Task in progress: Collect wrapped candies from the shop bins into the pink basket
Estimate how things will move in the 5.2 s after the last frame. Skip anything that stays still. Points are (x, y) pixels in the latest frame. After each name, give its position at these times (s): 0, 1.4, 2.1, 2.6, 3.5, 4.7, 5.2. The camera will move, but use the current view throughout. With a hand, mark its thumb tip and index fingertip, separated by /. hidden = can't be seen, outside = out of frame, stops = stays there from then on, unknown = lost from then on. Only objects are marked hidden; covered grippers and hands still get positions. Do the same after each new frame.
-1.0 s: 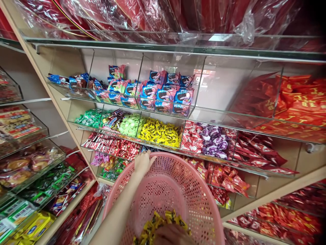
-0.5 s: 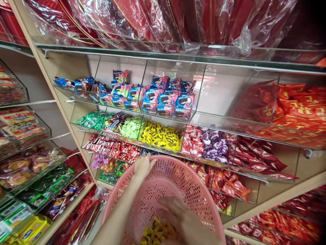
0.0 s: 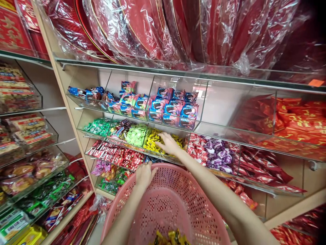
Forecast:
pile of yellow wrapped candies: (171, 239) (167, 234) (167, 235) (168, 234) (167, 232) (167, 237) (168, 235)
right hand: (156, 142)/(157, 135) (147, 147)/(150, 136) (148, 149)/(150, 136) (149, 148)/(151, 137) (149, 146)/(151, 139) (156, 133)/(160, 129) (157, 134)/(160, 129)

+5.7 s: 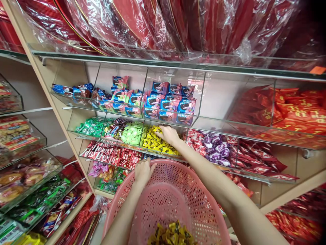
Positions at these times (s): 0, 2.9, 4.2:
pink plastic basket: (165, 204) (165, 209) (157, 202)
pile of yellow wrapped candies: (172, 235) hidden (165, 228)
left hand: (156, 163)/(150, 162) (157, 165)/(150, 165) (149, 166)/(145, 166)

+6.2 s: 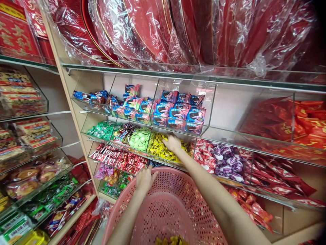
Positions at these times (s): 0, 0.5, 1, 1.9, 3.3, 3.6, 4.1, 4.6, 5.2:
pink plastic basket: (165, 211) (166, 212) (166, 211) (167, 213) (170, 224) stops
pile of yellow wrapped candies: (172, 241) (172, 241) (172, 243) outside outside outside outside outside outside
left hand: (156, 171)/(152, 171) (157, 171)/(152, 171) (157, 171)/(152, 171) (158, 170)/(153, 170) (163, 171)/(156, 170) stops
right hand: (164, 140)/(165, 136) (165, 138)/(167, 135) (167, 137)/(168, 135) (165, 139)/(164, 135) outside outside outside outside outside

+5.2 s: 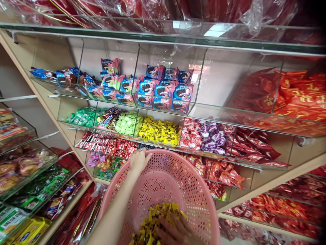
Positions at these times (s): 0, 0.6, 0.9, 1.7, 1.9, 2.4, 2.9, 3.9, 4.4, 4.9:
pile of yellow wrapped candies: (154, 225) (165, 225) (165, 221) (164, 218) (164, 217) (165, 217) (164, 216) (163, 215) (163, 218) (163, 214)
right hand: outside/(157, 230) (163, 177)/(159, 157) (151, 133)/(154, 124) (148, 141)/(154, 128) (149, 142)/(154, 130) (149, 141)/(154, 131) (151, 141)/(152, 128) (151, 139)/(150, 129) (152, 141)/(149, 131) (152, 132)/(152, 125)

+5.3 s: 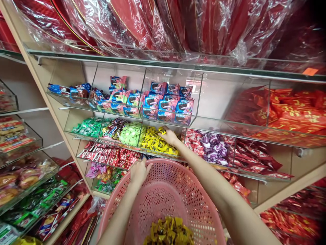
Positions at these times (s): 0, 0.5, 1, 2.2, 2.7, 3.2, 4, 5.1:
pink plastic basket: (161, 204) (162, 204) (162, 204) (162, 210) (164, 208) (167, 211) (170, 211) (184, 217)
handful of yellow wrapped candies: (164, 133) (167, 130) (168, 130) (164, 169) (182, 244) hidden hidden hidden
pile of yellow wrapped candies: (169, 233) (169, 232) (170, 233) (167, 240) (163, 242) (168, 243) (169, 244) outside
left hand: (152, 163)/(146, 163) (153, 163)/(147, 163) (153, 163)/(147, 163) (152, 163)/(147, 162) (158, 163)/(151, 163) (162, 164)/(156, 164) (165, 164)/(159, 164) (180, 169)/(172, 166)
right hand: (159, 134)/(160, 128) (163, 130)/(163, 127) (163, 128)/(163, 126) (162, 166)/(160, 162) outside/(172, 233) outside/(171, 242) outside/(171, 238) outside/(167, 223)

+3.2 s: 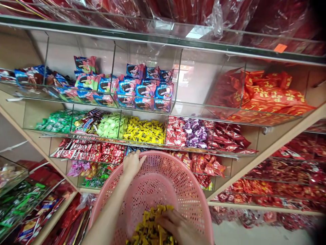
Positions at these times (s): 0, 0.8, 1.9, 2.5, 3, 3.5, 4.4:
pink plastic basket: (152, 197) (154, 197) (167, 201) (167, 203) (166, 202) (173, 207) (147, 198)
pile of yellow wrapped candies: (152, 227) (153, 227) (169, 244) (173, 235) (174, 232) (182, 238) (160, 225)
left hand: (146, 155)/(140, 155) (149, 155)/(143, 155) (163, 157)/(156, 155) (164, 159)/(157, 157) (161, 160)/(155, 158) (164, 164)/(157, 163) (137, 163)/(131, 162)
right hand: outside/(154, 225) (165, 241)/(155, 221) outside/(150, 210) outside/(138, 238) (203, 191)/(199, 176) (229, 228)/(224, 216) (194, 211)/(191, 203)

